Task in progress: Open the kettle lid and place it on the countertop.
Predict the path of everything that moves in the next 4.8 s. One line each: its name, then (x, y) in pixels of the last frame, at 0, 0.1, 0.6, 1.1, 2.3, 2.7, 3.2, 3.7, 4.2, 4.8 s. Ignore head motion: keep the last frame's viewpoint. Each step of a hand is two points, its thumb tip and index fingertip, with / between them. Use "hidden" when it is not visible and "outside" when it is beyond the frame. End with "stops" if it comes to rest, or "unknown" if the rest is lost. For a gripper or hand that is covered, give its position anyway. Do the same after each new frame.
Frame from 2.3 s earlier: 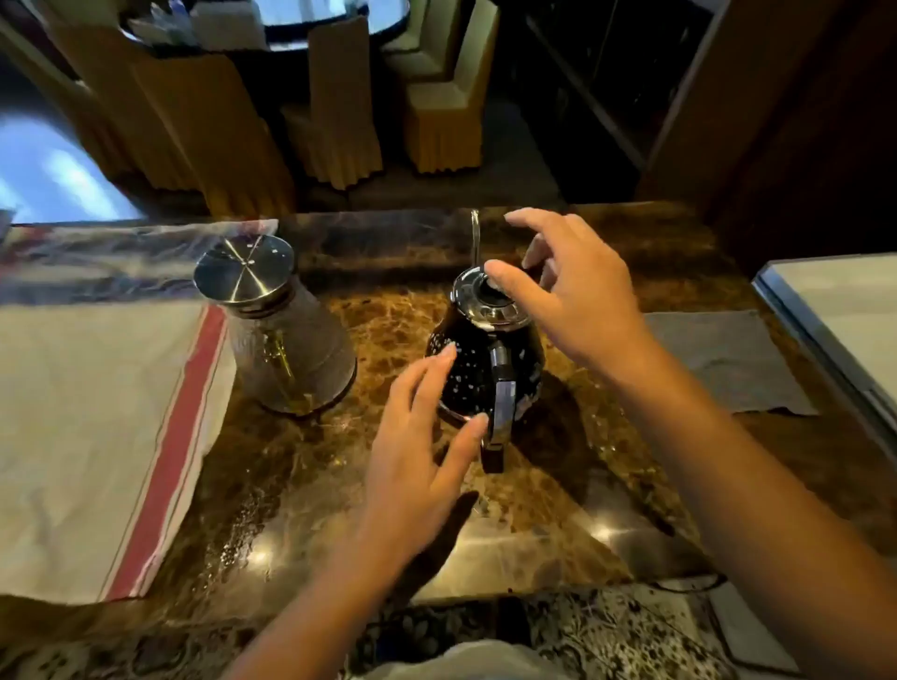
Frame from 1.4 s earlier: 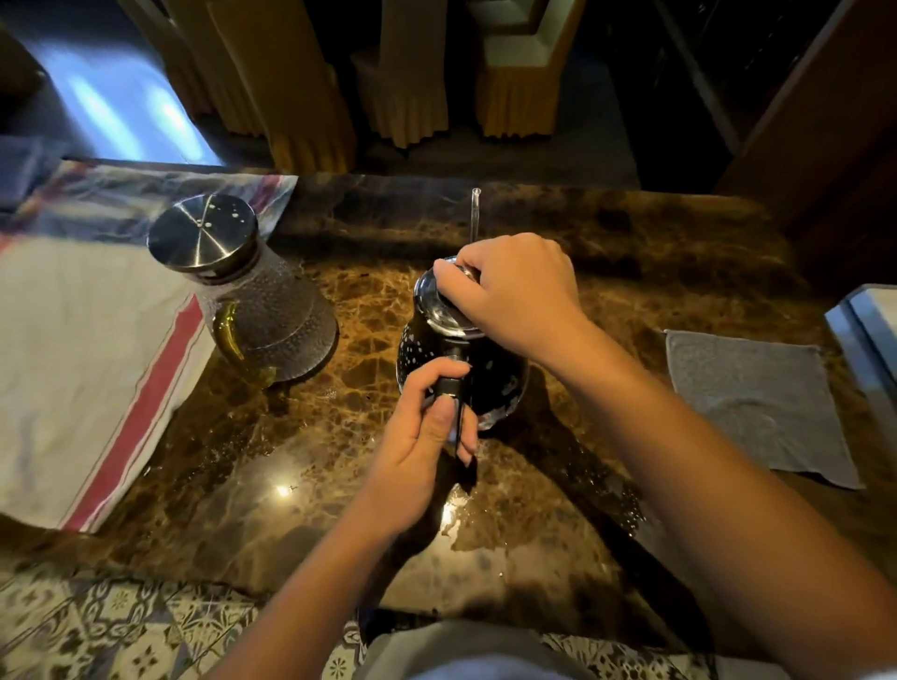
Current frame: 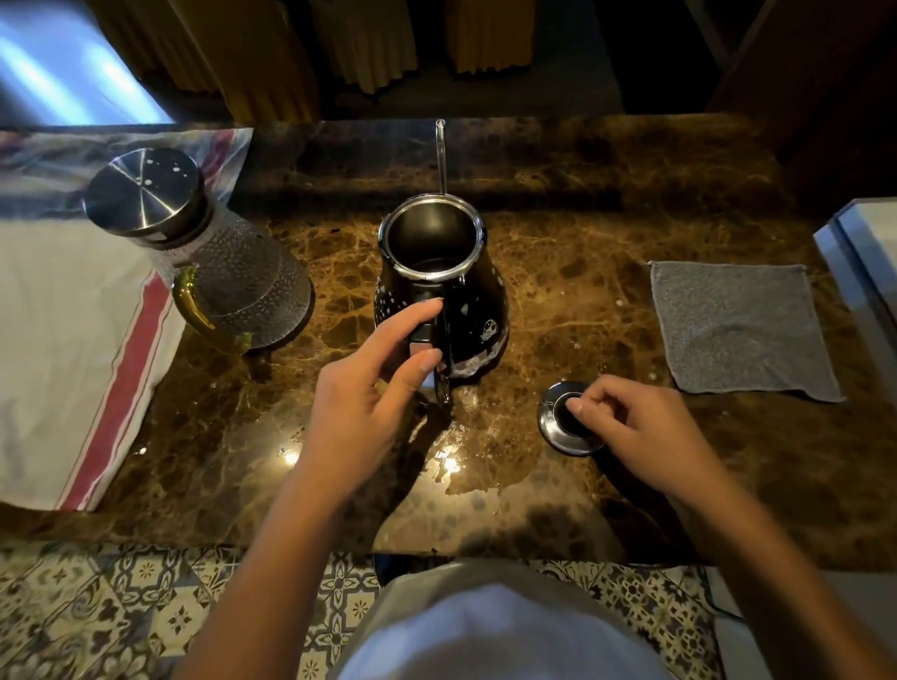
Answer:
round flat steel pitcher lid: (144, 193) (144, 193) (144, 193) (144, 193) (121, 213) (119, 217) (131, 204) (201, 214) (490, 407) (477, 443)
left hand: (426, 351)/(427, 302) (430, 352)/(427, 304) (219, 307)/(186, 269) (200, 296)/(182, 268) (129, 323)/(129, 284) (122, 327)/(131, 291) (122, 330)/(136, 298) (117, 330)/(129, 295) (125, 333)/(136, 299) (139, 341)/(143, 311)
right hand: (572, 404)/(588, 425) (569, 403)/(584, 418) (430, 193)/(436, 171) (112, 231)/(75, 134) (54, 246)/(85, 148) (51, 249)/(107, 161) (59, 215)/(127, 175) (126, 248)/(179, 135) (448, 418)/(501, 329) (429, 464)/(490, 393)

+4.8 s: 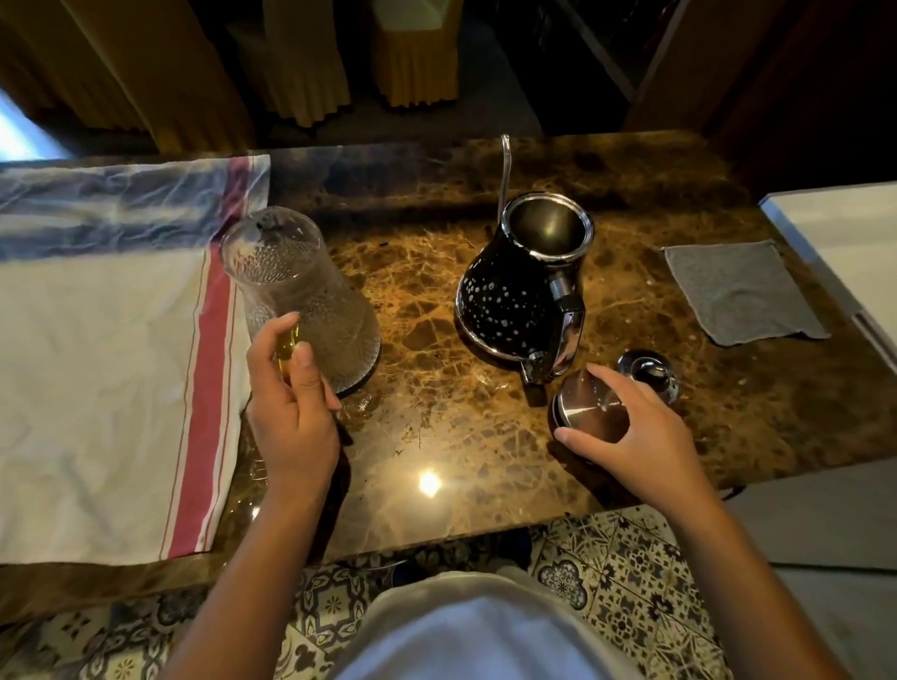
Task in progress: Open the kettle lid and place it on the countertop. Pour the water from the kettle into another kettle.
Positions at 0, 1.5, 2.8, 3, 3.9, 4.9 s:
textured glass pitcher with yellow handle: (307, 306) (310, 309) (390, 309) (399, 315) (388, 294) (384, 276)
black gooseneck kettle: (523, 287) (496, 277) (505, 300) stops
left hand: (295, 348)/(292, 319) (288, 342)/(322, 371) (376, 230)/(362, 307) (410, 235)/(350, 311) (446, 198)/(383, 233) (483, 178)/(406, 188)
right hand: (556, 432)/(589, 363) (533, 275)/(525, 314) (560, 290)/(547, 343) (586, 288)/(547, 341) (584, 303)/(542, 342) (578, 303)/(547, 349)

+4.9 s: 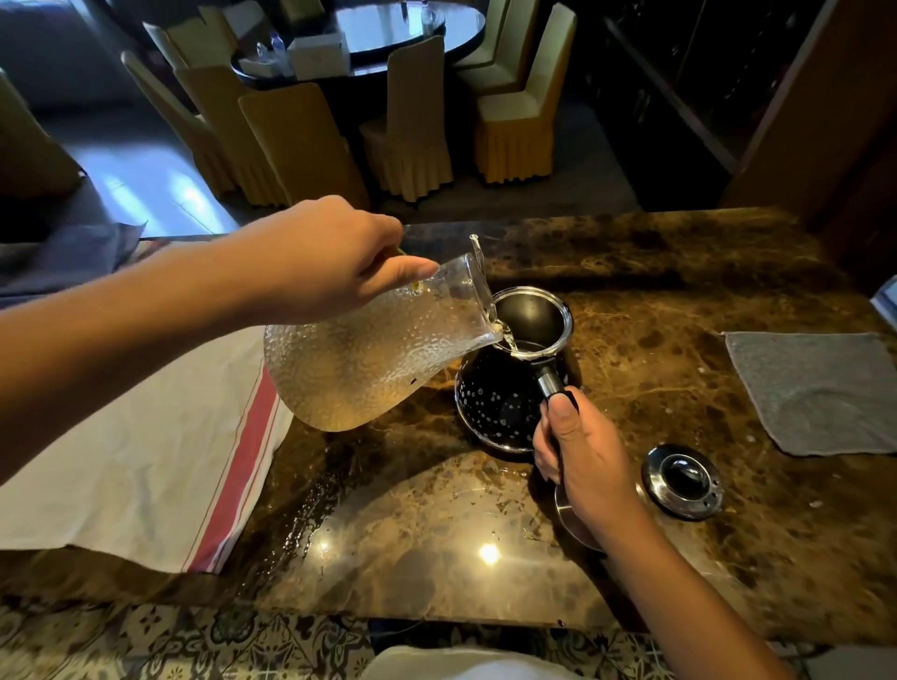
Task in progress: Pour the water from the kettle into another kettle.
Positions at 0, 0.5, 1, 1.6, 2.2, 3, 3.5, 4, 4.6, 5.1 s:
textured glass pitcher with yellow handle: (378, 346) (376, 340) (375, 329) (376, 327) (377, 325) (377, 323) (377, 325) (377, 330) (377, 341) (372, 348)
left hand: (437, 274)/(382, 278) (450, 259)/(391, 268) (461, 268)/(390, 267) (464, 272)/(394, 265) (465, 272)/(396, 265) (467, 268)/(395, 262) (469, 272)/(398, 264) (465, 268)/(387, 265) (457, 261)/(390, 272) (353, 268)/(327, 316)

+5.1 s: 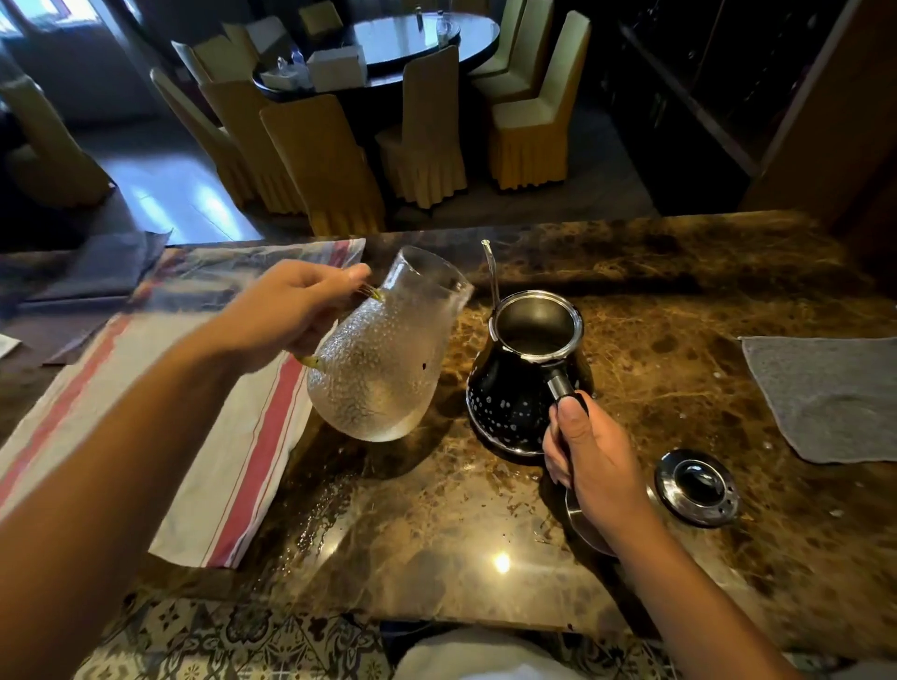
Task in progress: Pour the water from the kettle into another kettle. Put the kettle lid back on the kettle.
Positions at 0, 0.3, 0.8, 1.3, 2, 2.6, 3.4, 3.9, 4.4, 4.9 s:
round flat steel pitcher lid: (593, 520) (593, 520) (593, 520) (593, 520) (593, 520) (578, 513) (349, 312) (313, 300) stops
textured glass pitcher with yellow handle: (385, 351) (360, 337) (360, 355) (364, 354) (358, 356) (349, 361) (345, 362) (340, 373) (343, 372) (349, 380)
left hand: (367, 272)/(342, 319) (312, 289)/(312, 346) (299, 332)/(320, 386) (313, 365)/(337, 402) (325, 371)/(335, 420) (307, 373)/(319, 422) (305, 374)/(318, 419) (305, 376)/(319, 415) (309, 389)/(332, 416) (308, 393)/(331, 415)
right hand: (563, 394)/(550, 439) (560, 393)/(552, 441) (562, 391)/(552, 444) (565, 391)/(553, 442) (590, 449)/(593, 434) (537, 533)/(581, 476) (321, 334)/(361, 260) (288, 329)/(306, 270) (291, 323)/(312, 286) (302, 335)/(320, 294)

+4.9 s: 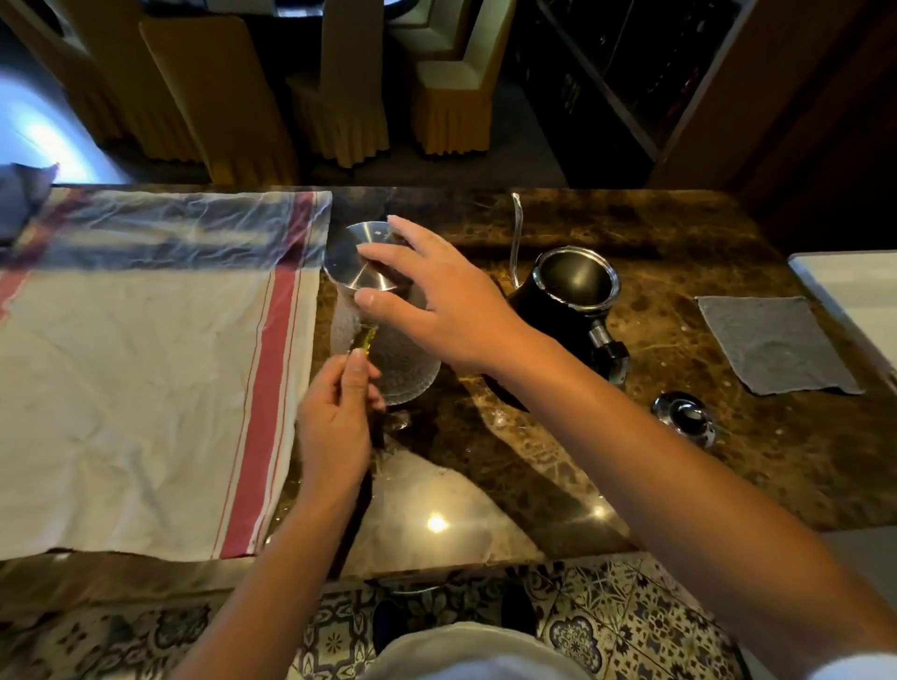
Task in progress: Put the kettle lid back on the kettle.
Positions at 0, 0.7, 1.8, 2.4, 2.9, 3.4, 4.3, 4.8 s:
small chrome kettle lid with black knob: (684, 418) (684, 418) (682, 411) (645, 259) (555, 279) (553, 281) (542, 281) (558, 283)
textured glass pitcher with yellow handle: (384, 341) (411, 332) stops
black gooseneck kettle: (561, 320) (561, 320) (548, 332) (538, 332) (535, 341) stops
left hand: (356, 354)/(382, 377) (526, 367)/(503, 340) (601, 364)/(589, 333) (593, 370)/(589, 328) (587, 367)/(578, 333) (588, 367)/(580, 332) (592, 366)/(589, 329) (606, 360)/(591, 329)
right hand: (361, 289)/(363, 243) (667, 305)/(644, 287) (687, 391)/(697, 417) (664, 228)/(660, 265) (553, 241)/(566, 271) (545, 246)/(571, 274) (549, 267)/(550, 252) (598, 273)/(578, 244)

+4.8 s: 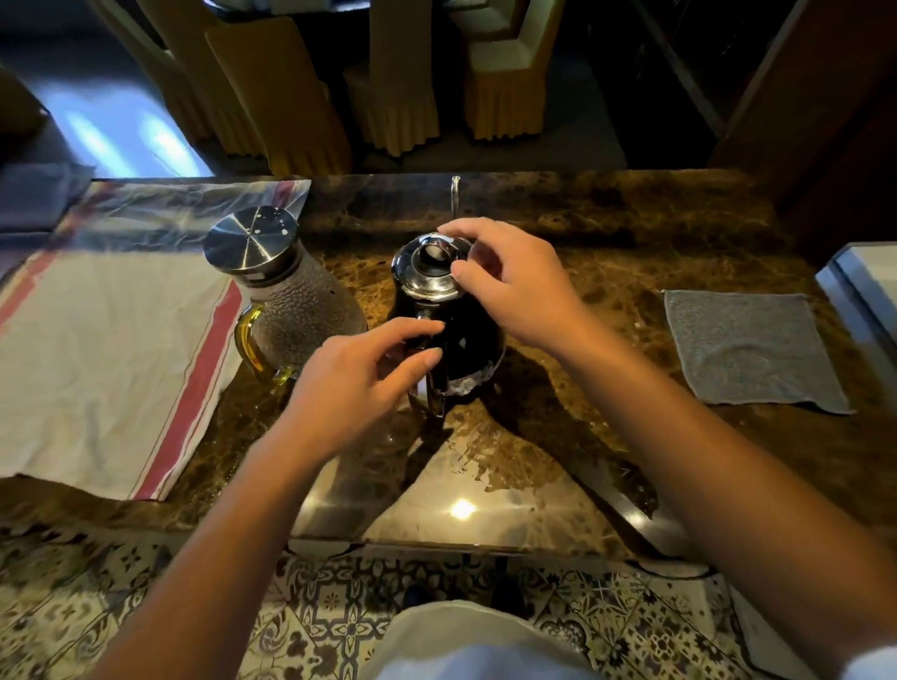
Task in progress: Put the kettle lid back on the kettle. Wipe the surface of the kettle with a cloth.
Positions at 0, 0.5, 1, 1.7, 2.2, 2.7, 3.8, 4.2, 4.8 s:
small gray cloth: (750, 349) (750, 349) (747, 337) (594, 309) (511, 302) (522, 327) (479, 393) (477, 373) (505, 348)
left hand: (433, 349)/(442, 317) (457, 270)/(459, 231) (484, 276)/(474, 245) (471, 258)/(468, 242) (462, 255)/(466, 246) stops
right hand: (456, 259)/(443, 228) (638, 338)/(654, 308) (676, 341)/(685, 328) (607, 276)/(605, 266) (520, 277)/(499, 287) (512, 342)/(510, 328) (480, 392)/(475, 383) (479, 372)/(475, 361) (508, 344)/(511, 347)

